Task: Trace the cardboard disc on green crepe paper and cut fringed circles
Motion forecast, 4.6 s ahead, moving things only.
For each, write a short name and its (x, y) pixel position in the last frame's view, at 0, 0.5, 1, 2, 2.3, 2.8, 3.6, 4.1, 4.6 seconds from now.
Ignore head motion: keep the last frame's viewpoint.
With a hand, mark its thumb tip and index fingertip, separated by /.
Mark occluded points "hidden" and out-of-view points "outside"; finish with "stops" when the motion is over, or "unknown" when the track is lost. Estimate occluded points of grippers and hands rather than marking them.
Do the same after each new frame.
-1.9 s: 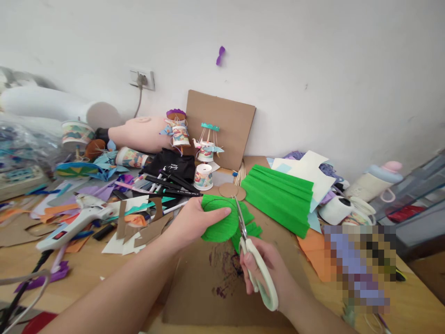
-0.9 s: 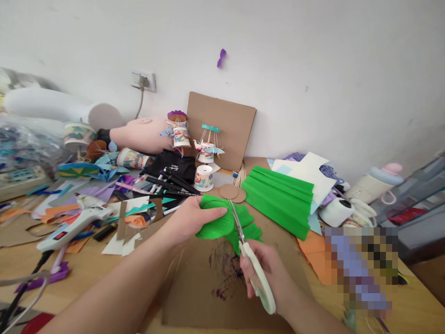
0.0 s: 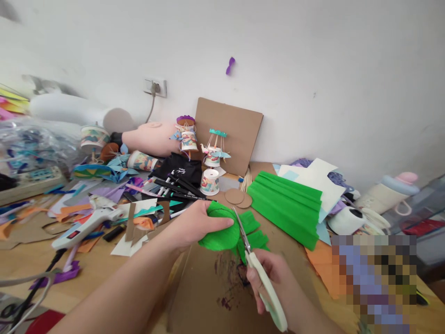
white-handled scissors: (255, 263) (253, 260) (254, 259) (256, 257) (259, 251) (254, 256) stops
green crepe paper circle: (220, 227) (220, 226) (222, 234) (225, 225) (235, 213) (228, 216) (230, 219) stops
left hand: (236, 221)/(235, 220) (236, 219)/(234, 220) (239, 227)/(237, 226) (237, 222)/(237, 219) (242, 218)/(247, 208) (243, 216)/(244, 210) (248, 222)/(250, 215) stops
right hand: (244, 263)/(251, 277) (247, 268)/(247, 278) (249, 270)/(246, 279) (246, 263)/(250, 276) (250, 253)/(250, 267) (247, 265)/(243, 277) (249, 264)/(244, 276) (249, 262)/(245, 274) (246, 260)/(246, 274)

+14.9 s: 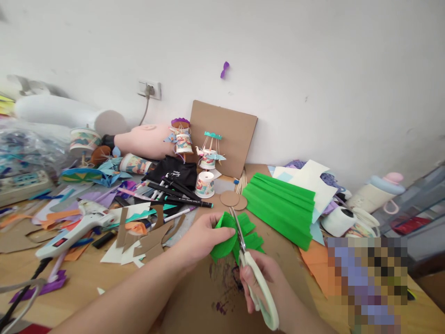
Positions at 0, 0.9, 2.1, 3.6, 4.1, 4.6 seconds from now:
left hand: (241, 232)/(236, 235) (238, 222)/(237, 221) (243, 231)/(239, 233) (241, 228)/(238, 225) (241, 228)/(237, 225) (239, 223)/(236, 220)

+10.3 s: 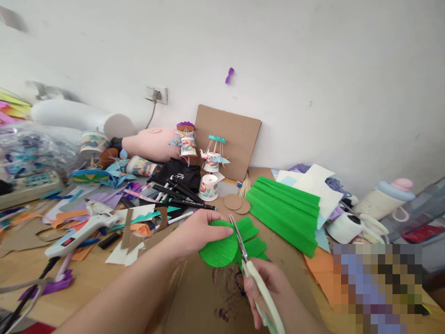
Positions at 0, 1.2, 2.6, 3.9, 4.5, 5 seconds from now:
white-handled scissors: (250, 268) (251, 268) (250, 269) (293, 238) (265, 235) (264, 235)
green crepe paper circle: (219, 244) (218, 243) (218, 245) (220, 220) (218, 215) (218, 215)
green crepe paper offcut with round hole: hidden hidden hidden (220, 265) (230, 271) (220, 266)
left hand: (240, 233)/(234, 233) (237, 233)/(232, 231) (239, 236)/(232, 236) (218, 211)/(222, 205) (243, 270)/(247, 252) (238, 242)/(235, 245)
right hand: (241, 275)/(244, 289) (247, 278)/(244, 288) (244, 276)/(245, 288) (292, 227)/(280, 246) (257, 238)/(262, 241) (264, 243)/(261, 241)

